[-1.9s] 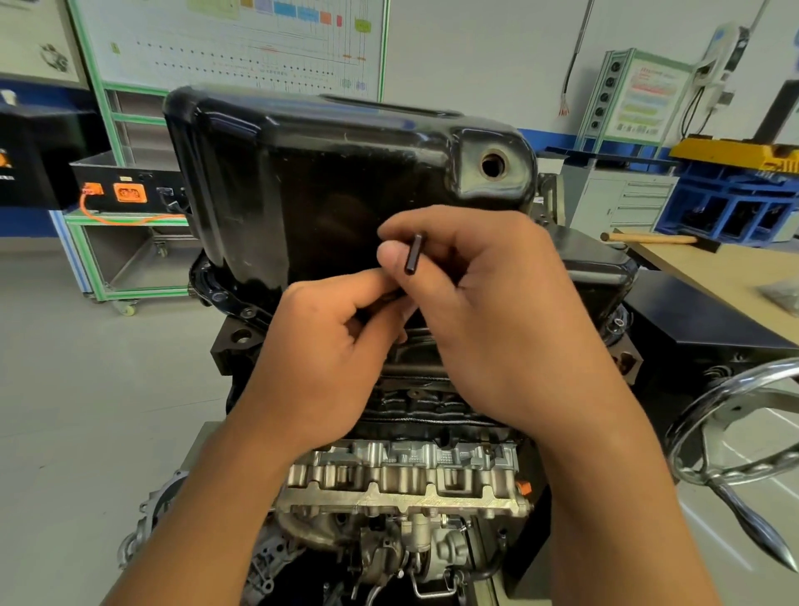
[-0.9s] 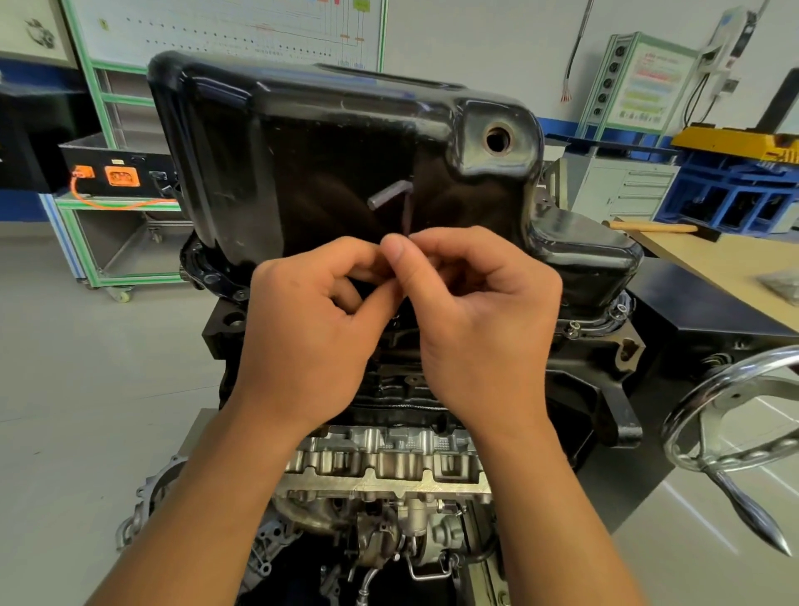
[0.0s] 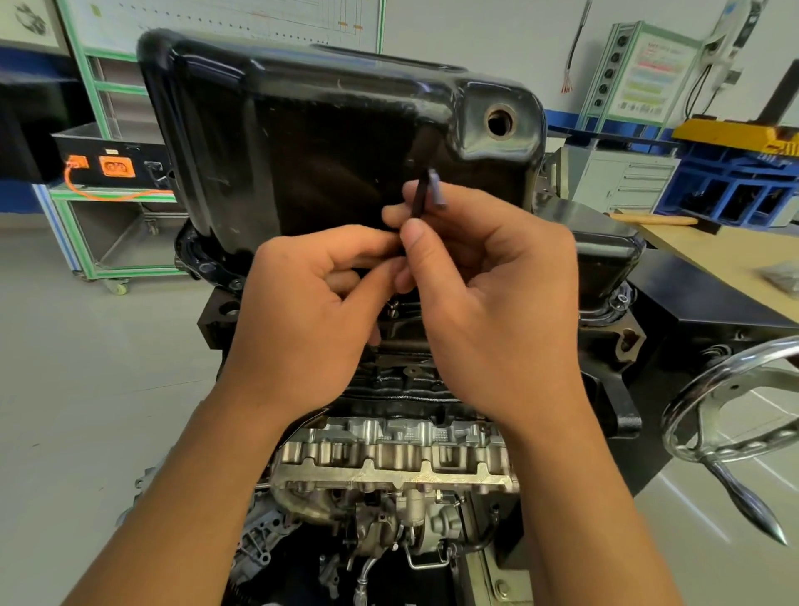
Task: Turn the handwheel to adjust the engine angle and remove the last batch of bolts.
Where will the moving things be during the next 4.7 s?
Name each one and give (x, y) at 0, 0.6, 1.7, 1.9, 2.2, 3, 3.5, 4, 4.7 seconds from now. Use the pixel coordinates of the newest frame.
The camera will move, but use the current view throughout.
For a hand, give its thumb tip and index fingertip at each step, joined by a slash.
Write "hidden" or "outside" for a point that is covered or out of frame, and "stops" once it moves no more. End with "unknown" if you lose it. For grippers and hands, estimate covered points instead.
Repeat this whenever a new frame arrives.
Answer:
black L-shaped hex key: (417, 215) (413, 208) (415, 199) (413, 202) (414, 188) (395, 185) (415, 189) (428, 180) (425, 183)
left hand: (401, 253)/(423, 244) (408, 258)/(418, 248) (413, 245)/(403, 286) (412, 243)/(410, 291) (426, 239)/(426, 259) (416, 231)/(388, 254) (419, 232)/(434, 272) (417, 234)/(429, 265) (423, 233)/(429, 256)
right hand: (388, 197)/(388, 203) (378, 204)/(377, 223) (403, 210)/(392, 220) (403, 212)/(391, 215) (402, 207)/(397, 211) (391, 207)/(393, 222) (405, 204)/(397, 224) (409, 190)/(405, 233) (409, 190)/(403, 234)

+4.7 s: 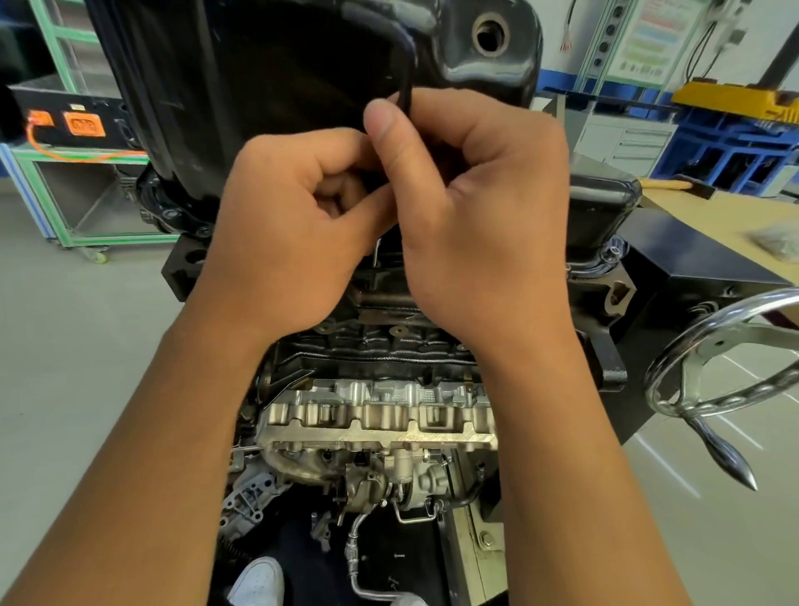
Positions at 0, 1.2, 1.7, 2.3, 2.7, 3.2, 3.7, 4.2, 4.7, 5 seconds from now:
black L-shaped hex key: (404, 105) (501, 110) outside outside outside outside (705, 210) (490, 131) (479, 122) (481, 116)
small silver bolt: (377, 254) (407, 213) outside outside hidden hidden hidden hidden hidden hidden
left hand: (403, 167)/(410, 193) (385, 205)/(405, 197) outside outside outside outside (703, 180)/outside (479, 170)/(513, 156) (474, 175)/(496, 175) (474, 172)/(491, 172)
right hand: (387, 113)/(381, 168) (544, 68)/(486, 123) outside outside outside outside (689, 146)/(712, 125) (481, 138)/(475, 151) (469, 132)/(468, 128) (471, 131)/(469, 121)

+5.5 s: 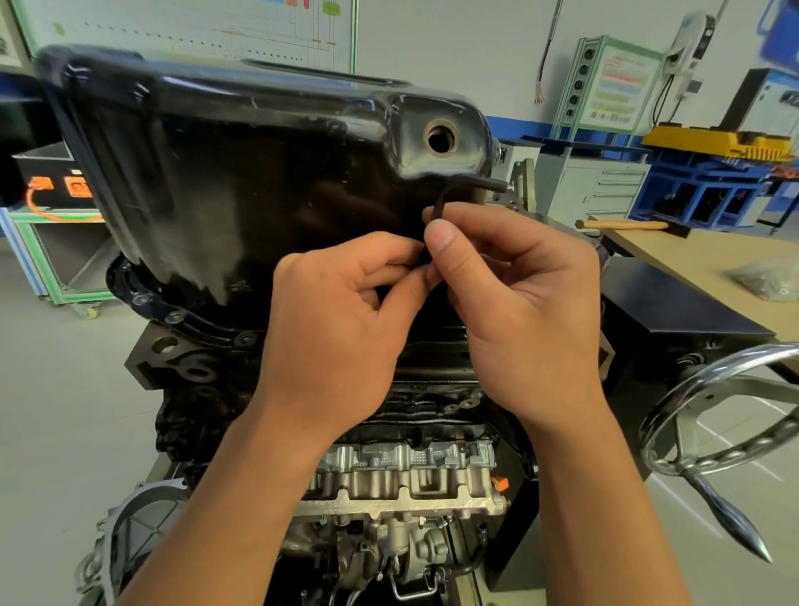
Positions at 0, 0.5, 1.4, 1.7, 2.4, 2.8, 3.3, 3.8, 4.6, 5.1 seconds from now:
black L-shaped hex key: (436, 222) (442, 244) (410, 268) (414, 254) (422, 244) (414, 237) (425, 228) (422, 227) (415, 224) (417, 215)
left hand: (436, 262)/(445, 245) (431, 277)/(444, 262) (417, 294)/(458, 285) (422, 283)/(443, 287) (418, 272)/(443, 260) (420, 270)/(447, 279) (422, 263)/(442, 252) (421, 265)/(442, 274) (430, 253)/(441, 270) (420, 258)/(440, 262)
right hand: (433, 233)/(430, 211) (492, 182)/(421, 273) (399, 270)/(392, 260) (402, 274)/(394, 263) (412, 263)/(408, 248) (415, 256)/(402, 239) (421, 246)/(406, 238) (416, 244)/(404, 246) (404, 238)/(402, 231) (419, 234)/(405, 221)

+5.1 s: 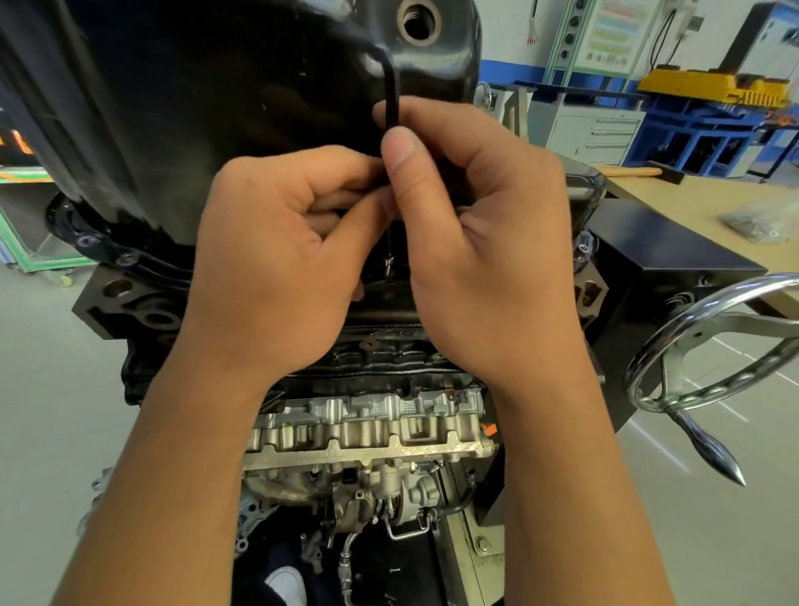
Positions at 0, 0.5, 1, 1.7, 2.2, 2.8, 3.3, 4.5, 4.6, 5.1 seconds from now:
black L-shaped hex key: (392, 122) (404, 126) (393, 133) (409, 110) (422, 109) (414, 114) (415, 106) (425, 115) (437, 118) (457, 179)
small silver bolt: (388, 265) (387, 264) (388, 258) (385, 256) (385, 253) (387, 253) (387, 252) hidden hidden (410, 257)
left hand: (396, 176)/(419, 181) (401, 177)/(433, 190) (387, 180)/(427, 141) (394, 172)/(438, 149) (409, 177)/(449, 179) (416, 168)/(441, 169) (418, 172)/(440, 164) (423, 164)/(422, 172) (423, 209)/(410, 196) (417, 255)/(415, 228)
right hand: (394, 146)/(379, 134) (394, 151)/(380, 125) (398, 146)/(390, 145) (411, 129)/(384, 129) (407, 127)/(383, 136) (406, 135)/(378, 125) (403, 125)/(370, 125) (400, 121)/(381, 135) (412, 120)/(400, 155) (470, 125)/(444, 160)

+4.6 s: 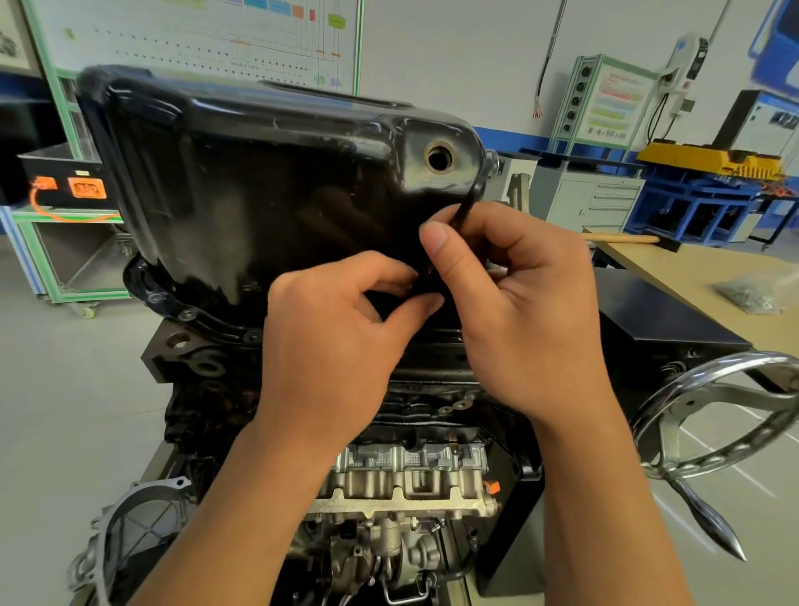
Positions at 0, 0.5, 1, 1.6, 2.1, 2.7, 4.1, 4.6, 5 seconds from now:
black L-shaped hex key: (452, 227) (467, 273) outside outside outside outside (510, 261) (519, 261) (511, 263)
small silver bolt: hidden (424, 324) (683, 352) outside outside outside hidden hidden hidden
left hand: (438, 291)/(428, 279) (430, 323)/(430, 301) (687, 355)/(701, 321) outside outside outside (515, 274)/(541, 280) (512, 278)/(540, 274) (513, 286)/(526, 268)
right hand: (432, 228)/(422, 251) (477, 234)/(457, 258) outside/(786, 349) outside outside outside (510, 226)/(499, 249) (528, 234)/(510, 251) (523, 234)/(501, 257)

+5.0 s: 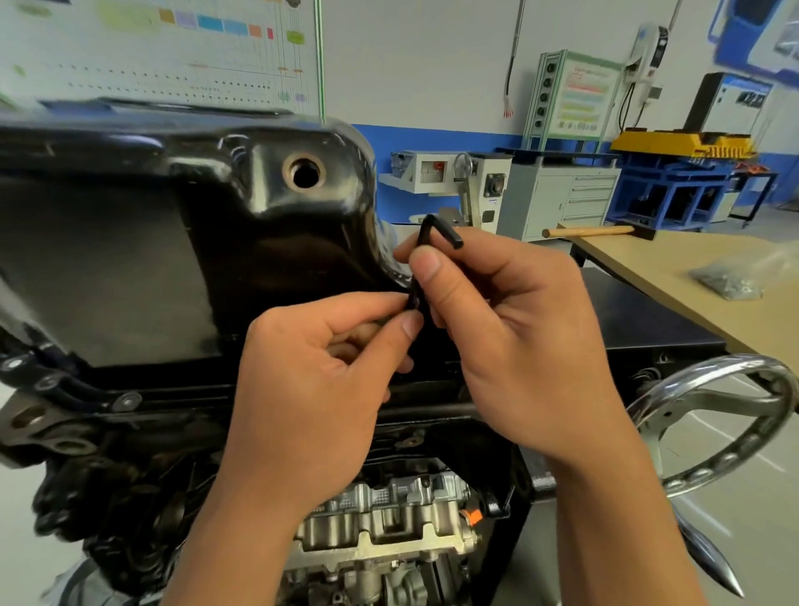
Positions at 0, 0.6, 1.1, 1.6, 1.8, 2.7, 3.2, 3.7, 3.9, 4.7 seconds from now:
black L-shaped hex key: (416, 290) (430, 290) (436, 285) (428, 301) (420, 301) (419, 294) (418, 295) (426, 284) (424, 290) (415, 283)
left hand: (420, 317)/(432, 296) (424, 320)/(448, 303) (419, 314)/(441, 298) (416, 328)/(436, 314) (417, 327)/(447, 315) (414, 324)/(439, 295) (423, 326)/(430, 322) (414, 326)/(444, 311) (429, 320)/(436, 325) (424, 320)/(448, 314)
right hand: (424, 255)/(407, 283) (442, 266)/(408, 271) (451, 253)/(417, 259) (445, 262)/(410, 271) (431, 268)/(397, 279) (428, 270)/(391, 274) (438, 230)/(402, 290) (424, 292)/(397, 279) (400, 301)/(409, 289) (413, 291)/(395, 283)

